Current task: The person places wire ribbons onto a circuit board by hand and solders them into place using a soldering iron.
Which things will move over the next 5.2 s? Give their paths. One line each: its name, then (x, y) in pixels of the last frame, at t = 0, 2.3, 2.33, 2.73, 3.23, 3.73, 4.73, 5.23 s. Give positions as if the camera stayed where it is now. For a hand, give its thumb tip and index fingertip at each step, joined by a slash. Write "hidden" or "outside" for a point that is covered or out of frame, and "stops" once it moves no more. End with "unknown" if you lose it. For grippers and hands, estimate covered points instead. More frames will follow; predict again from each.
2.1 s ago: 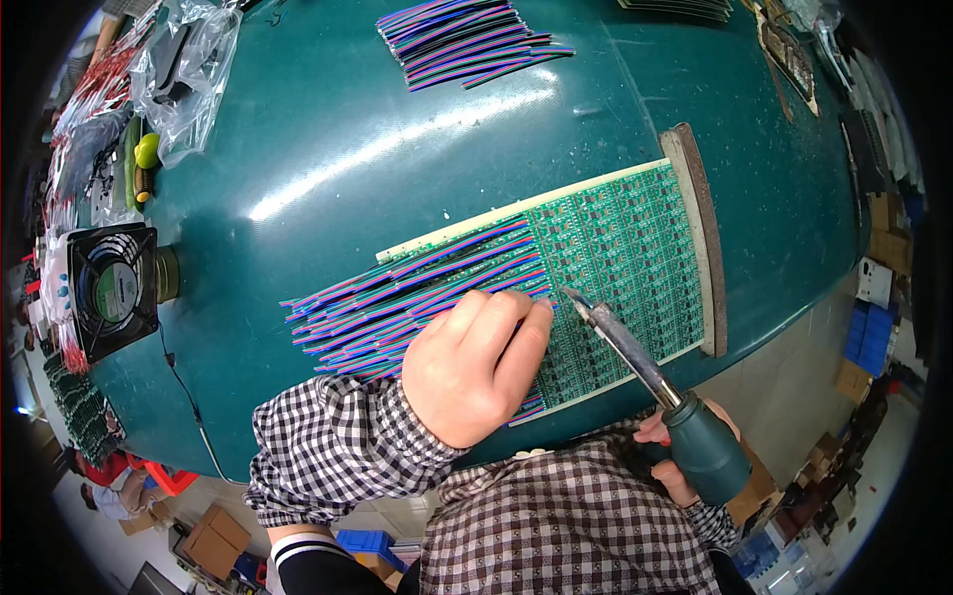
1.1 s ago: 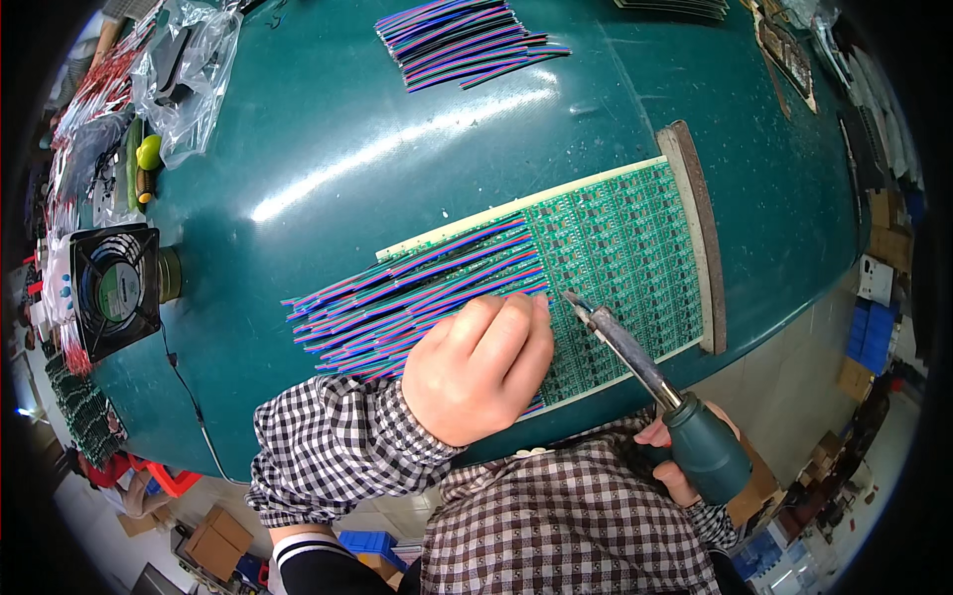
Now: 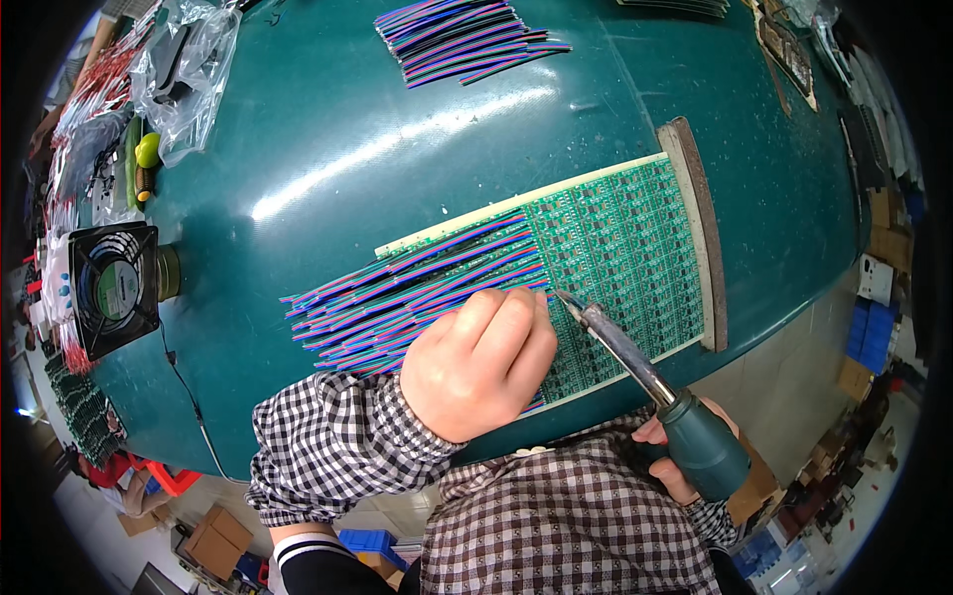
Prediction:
right hand: (633, 475)/(642, 430) (646, 461)/(647, 419) (645, 461)/(647, 419) (642, 462)/(646, 414) (648, 460)/(648, 419) (649, 463)/(648, 420) (645, 464)/(644, 428) (641, 466)/(643, 427)

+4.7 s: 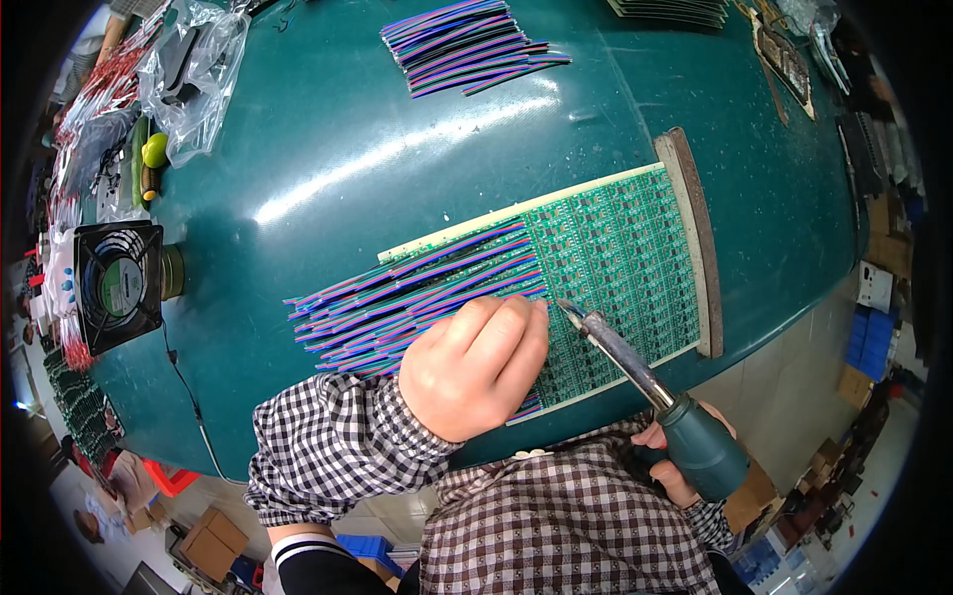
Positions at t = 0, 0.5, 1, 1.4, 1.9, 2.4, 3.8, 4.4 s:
teal soldering gun: (679, 418) (676, 418) (677, 419) (681, 421) (679, 422) (676, 421) (759, 360) (776, 317)
right hand: (642, 471)/(641, 436) (638, 473)/(640, 434) (637, 475)/(639, 435) (642, 475)/(642, 433) (642, 479)/(642, 438) (637, 476)/(638, 440) (758, 398)/(726, 350) (774, 352)/(733, 306)

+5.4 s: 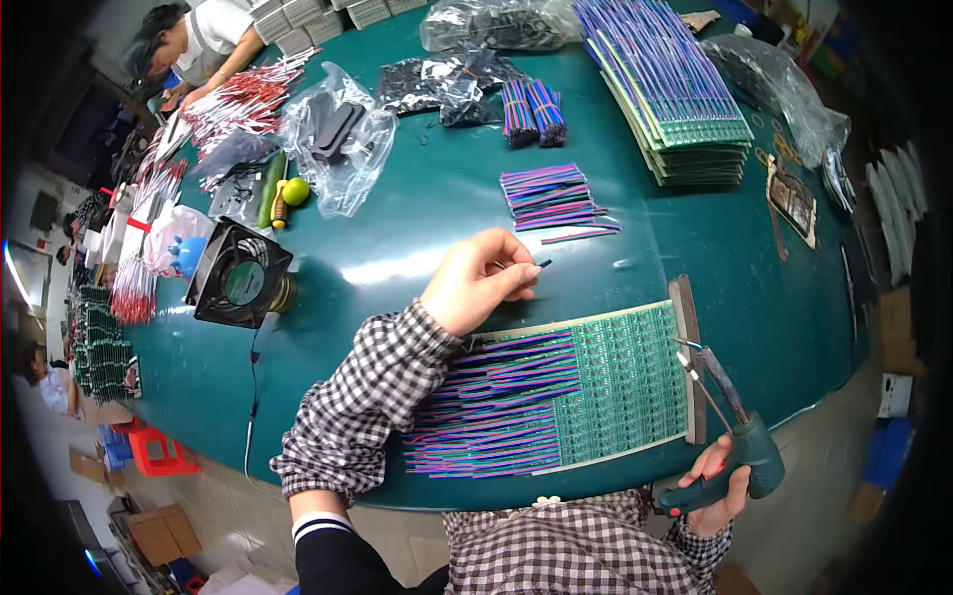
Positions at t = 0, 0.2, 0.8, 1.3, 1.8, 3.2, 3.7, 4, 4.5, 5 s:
teal soldering gun: (748, 439) (747, 445) (737, 459) (703, 482) (675, 491) (673, 493) stops
multicolored wire ribbon: (518, 269) (531, 289) (571, 400) stops
left hand: (531, 271)/(529, 266) (538, 292)/(538, 285) (561, 414)/(574, 399) (553, 424)/(575, 397) stops
right hand: (748, 468)/(721, 431) (745, 474)/(717, 440) (734, 498)/(700, 459) (685, 523)/(668, 489) (635, 528)/(648, 506) (634, 532)/(645, 504) (629, 535)/(639, 513) stops

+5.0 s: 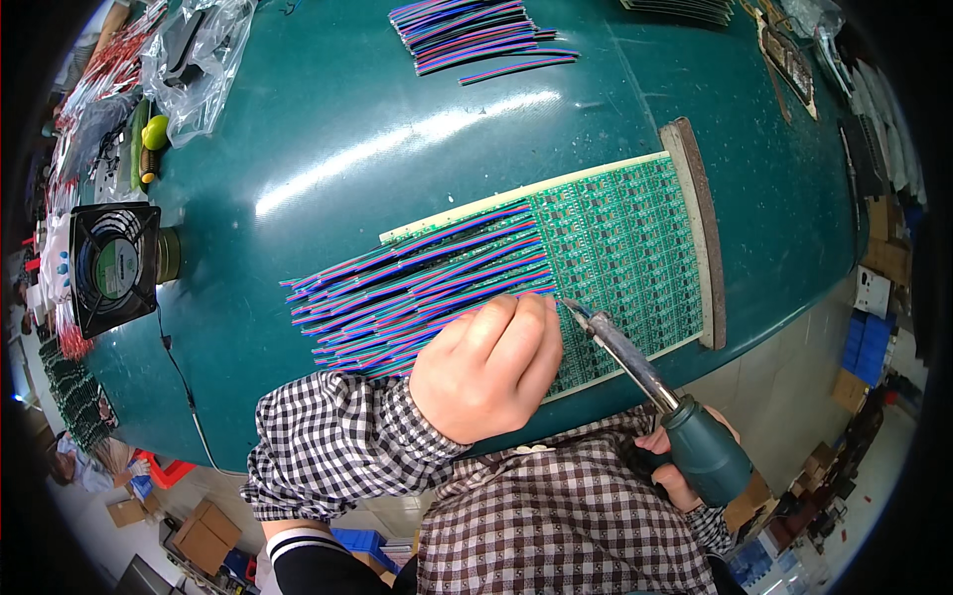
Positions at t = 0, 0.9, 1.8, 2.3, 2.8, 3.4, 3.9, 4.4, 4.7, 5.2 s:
teal soldering gun: (685, 419) (682, 419) (686, 419) (691, 421) (687, 421) (687, 421) (698, 419) (812, 327) (832, 296) (856, 251)
multicolored wire ribbon: (548, 296) (549, 298) (551, 298) (551, 298) (551, 299) (552, 299) (547, 302) (535, 297) (542, 287) (552, 271)
left hand: (528, 338)/(549, 301) (528, 335)/(548, 305) (529, 339)/(541, 308) (527, 341)/(544, 308) (529, 336)/(543, 308) (527, 344)/(544, 308) (524, 346)/(539, 310) (508, 348)/(539, 300) (499, 357)/(521, 314) (553, 332)/(563, 295)
right hand: (642, 476)/(645, 438) (640, 477)/(641, 440) (643, 477)/(640, 446) (650, 478)/(648, 436) (639, 482)/(639, 447) (644, 480)/(645, 443) (653, 482)/(659, 437) (806, 372)/(784, 311) (845, 157)/(823, 148) (859, 269)/(836, 246)

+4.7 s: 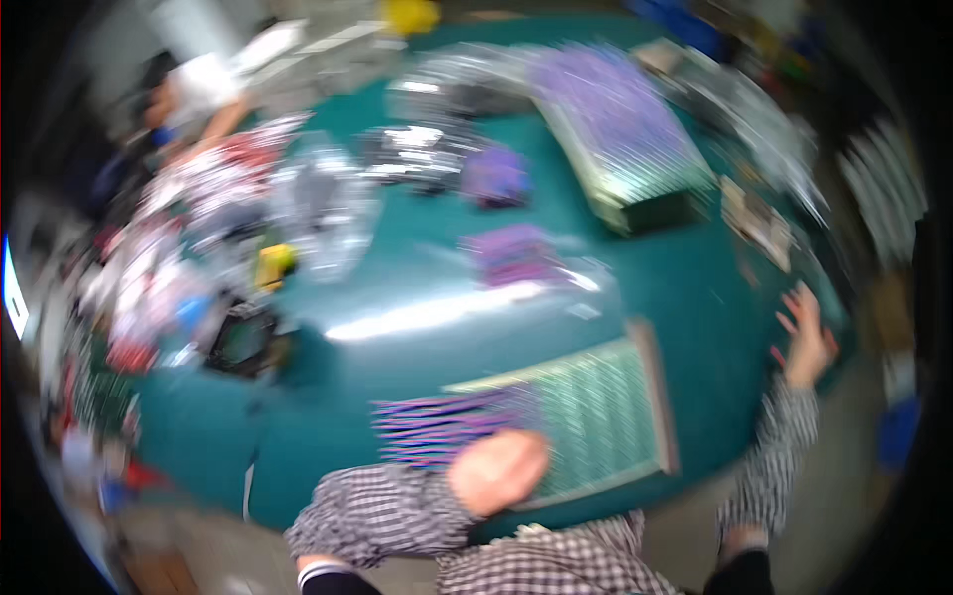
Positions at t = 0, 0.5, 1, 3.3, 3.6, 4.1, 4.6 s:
teal soldering gun: (793, 414) (821, 370) (690, 504) (667, 526) (674, 523) (686, 510) (686, 509)
left hand: (523, 475)/(542, 446) (564, 462)/(573, 436) (545, 464)/(563, 435) (544, 467)/(557, 443) stops
right hand: (809, 295)/(798, 293) (820, 383)/(807, 373) (685, 548)/(664, 507) (621, 570)/(634, 544) (639, 568)/(646, 536) (664, 563)/(653, 531) (664, 563)/(652, 532)

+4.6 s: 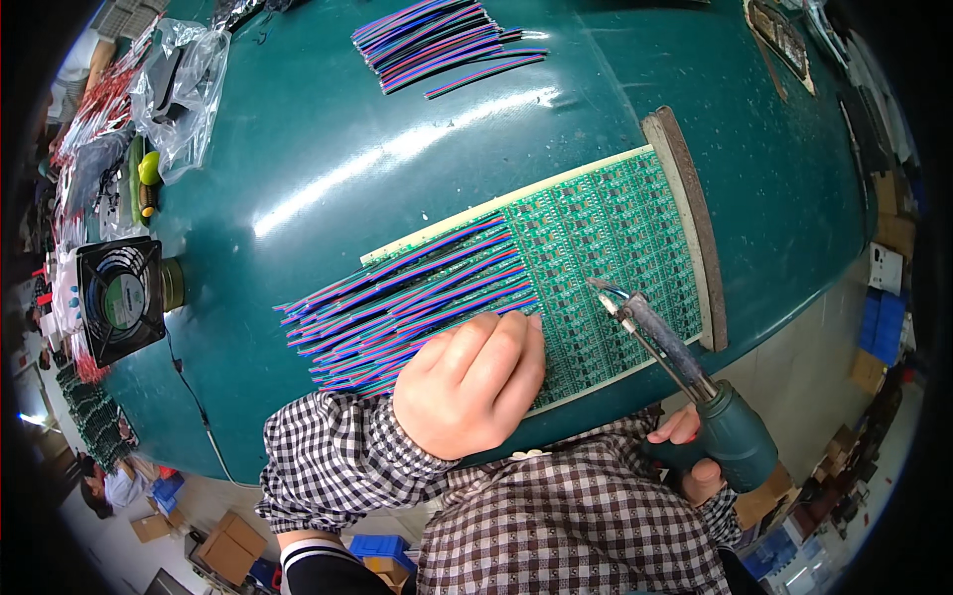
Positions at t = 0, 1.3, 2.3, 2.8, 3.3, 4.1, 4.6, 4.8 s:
teal soldering gun: (719, 405) (769, 373) (771, 370) (757, 378) (716, 417) (689, 429) (681, 426) (681, 426)
multicolored wire ribbon: (484, 74) (477, 85) (499, 134) (488, 342) (534, 316) stops
left hand: (510, 358)/(530, 322) (416, 106)/(409, 97) (490, 129)/(481, 118) (493, 353)/(511, 339) (519, 368)/(539, 323) stops
right hand: (697, 488)/(675, 429) (770, 431)/(725, 380) (772, 430)/(727, 368) (757, 442)/(714, 373) (695, 489)/(691, 405) (652, 495)/(655, 440) (641, 497)/(657, 423) (638, 498)/(656, 426)

